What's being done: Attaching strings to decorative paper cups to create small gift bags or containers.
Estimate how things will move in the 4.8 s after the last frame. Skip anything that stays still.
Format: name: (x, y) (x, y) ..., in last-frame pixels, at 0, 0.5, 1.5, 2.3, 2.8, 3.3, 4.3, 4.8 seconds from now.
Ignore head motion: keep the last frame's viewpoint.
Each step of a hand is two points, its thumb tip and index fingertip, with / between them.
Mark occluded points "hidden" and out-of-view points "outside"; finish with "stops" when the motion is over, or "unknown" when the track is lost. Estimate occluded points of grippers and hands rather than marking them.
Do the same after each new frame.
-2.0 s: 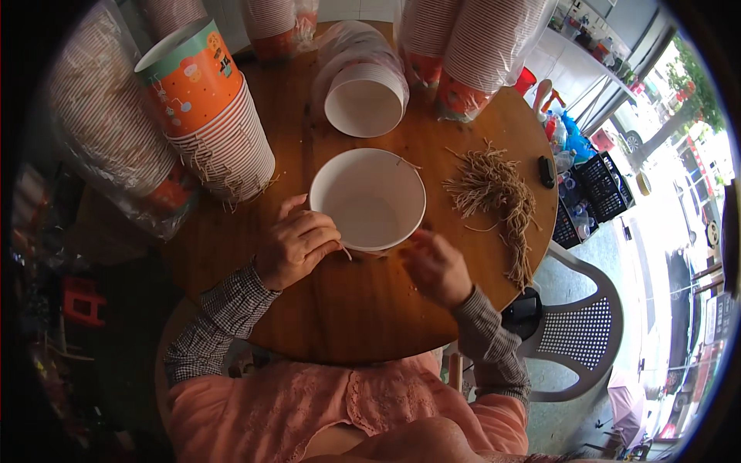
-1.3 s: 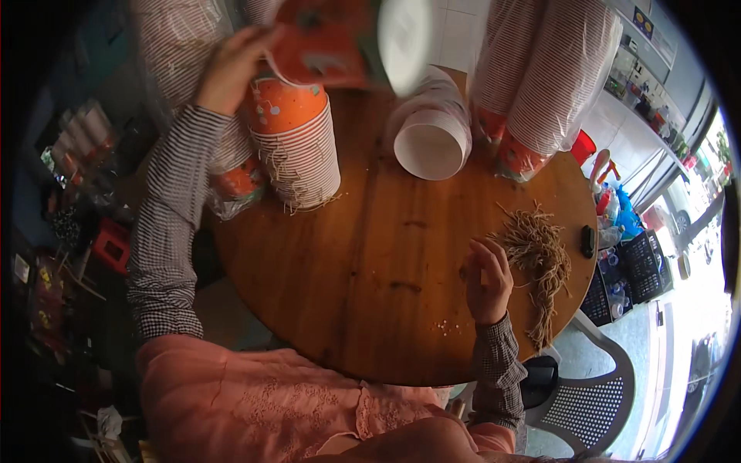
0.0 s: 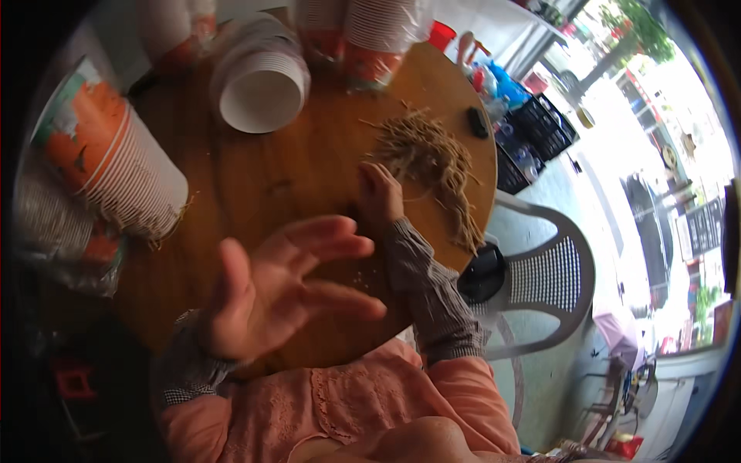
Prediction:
orange and green paper cup: (259, 101) (259, 101) (259, 101) (259, 101) (259, 101) (258, 106) (166, 216) (166, 216)
right hand: (365, 174)/(363, 166) (330, 209)/(326, 189) (342, 207)/(335, 189) (327, 121)/(328, 111) (318, 82)/(321, 78) (316, 97)/(308, 75) (414, 208)/(414, 204) (330, 235)/(322, 235)

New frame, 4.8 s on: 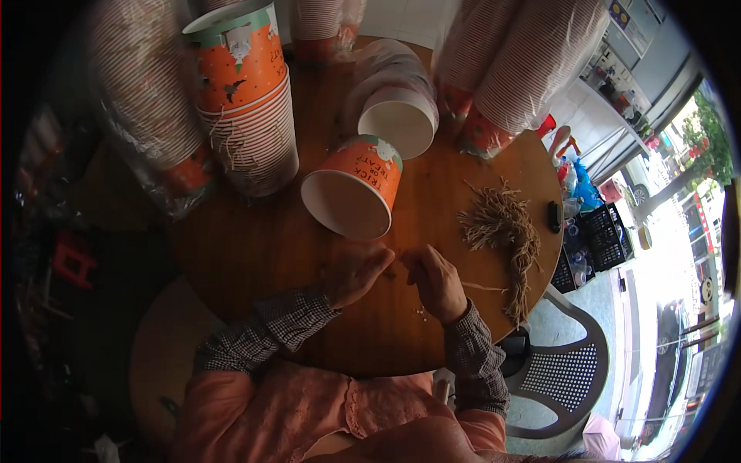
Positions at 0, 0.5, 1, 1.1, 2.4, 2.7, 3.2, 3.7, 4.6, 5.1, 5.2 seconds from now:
orange and green paper cup: (353, 188) (353, 188) (340, 170) (340, 168) (365, 172) (364, 174) (346, 179) (352, 178) (343, 165) stops
piece of tan twine: (472, 286) (455, 277) (468, 269) (461, 258) (440, 254) (441, 256) (438, 261) (439, 261) (427, 260) stops
left hand: (387, 255)/(386, 267) (374, 255)/(374, 251) (363, 235)/(354, 220) (365, 224)/(354, 208) (363, 234)/(360, 222) (364, 235)/(361, 224) (357, 236)/(358, 226) (356, 234)/(354, 220) (348, 244)/(346, 250) (349, 244)/(349, 241) (343, 238)/(343, 234)
right hand: (417, 262)/(410, 259) (393, 259)/(396, 253) (412, 219)/(411, 219) (410, 216)/(409, 216) (375, 234)/(378, 227) (374, 234)/(378, 227) (375, 233)/(377, 229) (375, 234)/(375, 230) (358, 251)/(360, 246) (363, 246)/(366, 246) (364, 243)/(367, 245)

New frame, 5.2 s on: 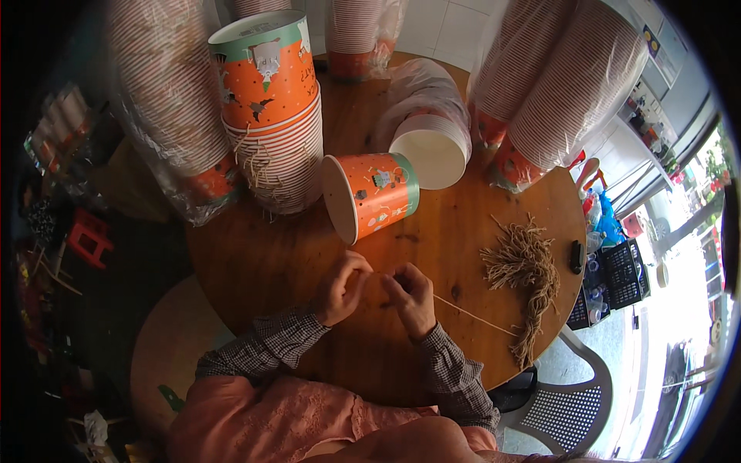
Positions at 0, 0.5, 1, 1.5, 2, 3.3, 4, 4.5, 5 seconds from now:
orange and green paper cup: (370, 194) (373, 195) (375, 195) (376, 195) (375, 197) (373, 199) (379, 208) (387, 221) (386, 234)
piece of tan twine: (449, 303) (443, 280) (442, 280) (442, 278) (442, 279) (438, 289) (451, 286) (428, 260) (404, 276)
left hand: (365, 268)/(366, 264) (374, 239)/(371, 221) (375, 243)/(374, 224) (377, 246)/(376, 227) (375, 248)/(376, 232) (378, 243)/(377, 236) (387, 250)/(389, 246) (390, 258)/(391, 262) (392, 255)/(398, 256)
right hand: (387, 275)/(389, 276) (390, 231)/(393, 229) (388, 238)/(391, 233) (388, 237)/(391, 233) (388, 238)/(391, 234) (387, 253)/(389, 236) (394, 265)/(400, 257) (429, 243)/(431, 239) (403, 261)/(407, 250)

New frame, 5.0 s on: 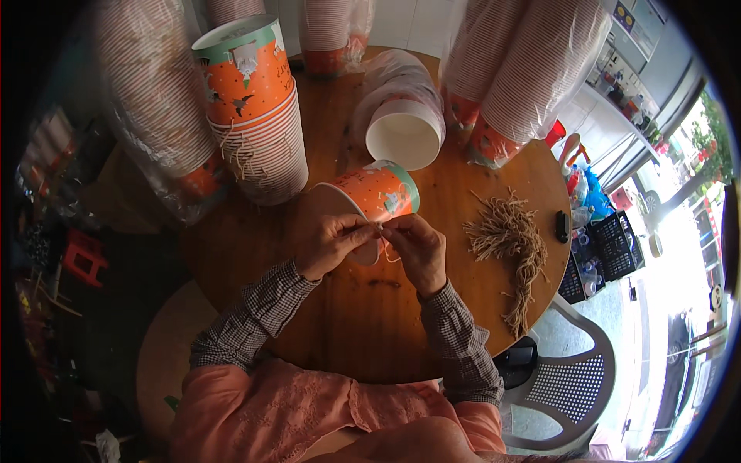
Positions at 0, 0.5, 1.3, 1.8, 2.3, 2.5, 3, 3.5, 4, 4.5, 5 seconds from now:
orange and green paper cup: (364, 205) (371, 192) (366, 193) stops
piece of tan twine: (388, 249) (379, 242) (366, 237) (369, 241) (372, 237) (359, 220) (374, 247) (366, 238) (364, 245) (363, 248) (357, 229)
left hand: (374, 229)/(380, 230) (368, 225)/(370, 220) (353, 221)/(356, 218) (349, 222)/(354, 217) (350, 221)/(347, 219) (349, 215)/(350, 216) (356, 215)/(362, 218) (350, 215)/(357, 217) (349, 217)/(350, 213) (352, 222)/(354, 218) (350, 225)/(355, 225)
right hand: (385, 234)/(388, 224) (395, 229)/(400, 227) (380, 242)/(373, 233) (380, 234)/(373, 225) (391, 233)/(387, 224) (380, 235)/(373, 225) (367, 214)/(366, 206) (365, 222)/(365, 213) (365, 224)/(367, 223) (365, 225)/(363, 225) (364, 230)/(365, 221)

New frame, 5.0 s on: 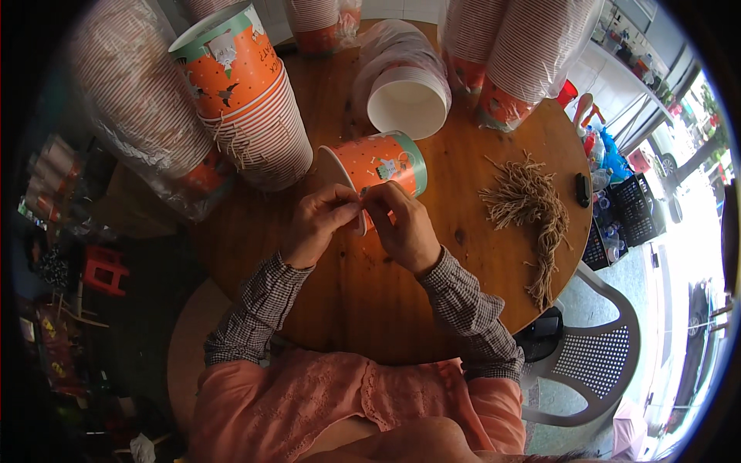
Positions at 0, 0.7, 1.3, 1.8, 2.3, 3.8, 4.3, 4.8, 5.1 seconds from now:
orange and green paper cup: (372, 172) (377, 170) (378, 170) (376, 169) (378, 181) (403, 241) (396, 217) (374, 193) (374, 193)
piece of tan twine: (362, 206) (362, 235) (366, 224) (371, 249) (394, 197) (404, 166) (409, 153) (431, 212) (419, 224)
left hand: (355, 203)/(361, 203) (348, 194)/(358, 194) (346, 199)/(346, 197) (363, 220)/(361, 204) (366, 207)/(365, 200) (395, 191)/(403, 179) (392, 169)/(384, 166) (382, 206)/(388, 192) (411, 246)/(432, 247)
right hand: (370, 207)/(371, 197) (367, 209)/(370, 196) (385, 200)/(385, 203) (378, 212)/(376, 216) (441, 181)/(446, 164) (427, 125)/(417, 114) (452, 140)/(442, 131) (475, 222)/(463, 216) (462, 224)/(452, 218)

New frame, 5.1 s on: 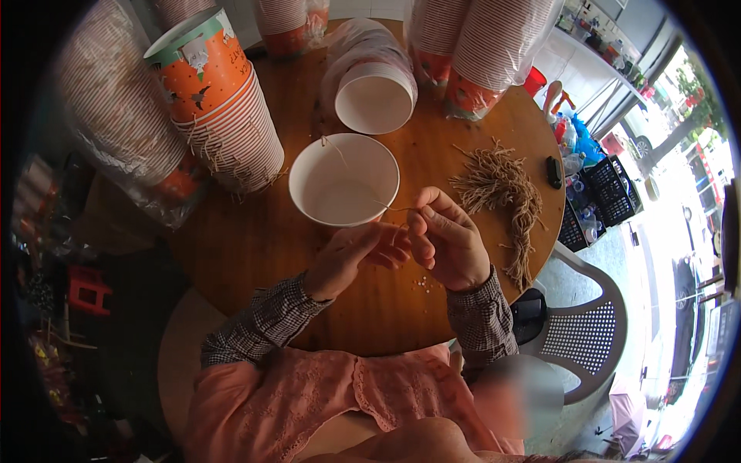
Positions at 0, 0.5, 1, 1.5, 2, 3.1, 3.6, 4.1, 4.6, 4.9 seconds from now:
left hand: (384, 232)/(405, 232) (403, 258)/(398, 258) (399, 256)/(389, 256) (384, 266)/(376, 266) (369, 268)/(367, 262) (362, 229)/(365, 210) (361, 228)/(365, 211) (360, 226)/(366, 210) (365, 254)/(353, 250) (357, 257)/(357, 250)
right hand: (432, 205)/(421, 200) (441, 222)/(434, 216) (436, 242)/(433, 228) (389, 271)/(387, 266) (380, 271)/(383, 265) (380, 234)/(376, 233) (378, 229)/(375, 229) (382, 234)/(381, 235) (367, 264)/(369, 262) (366, 263)/(368, 261)

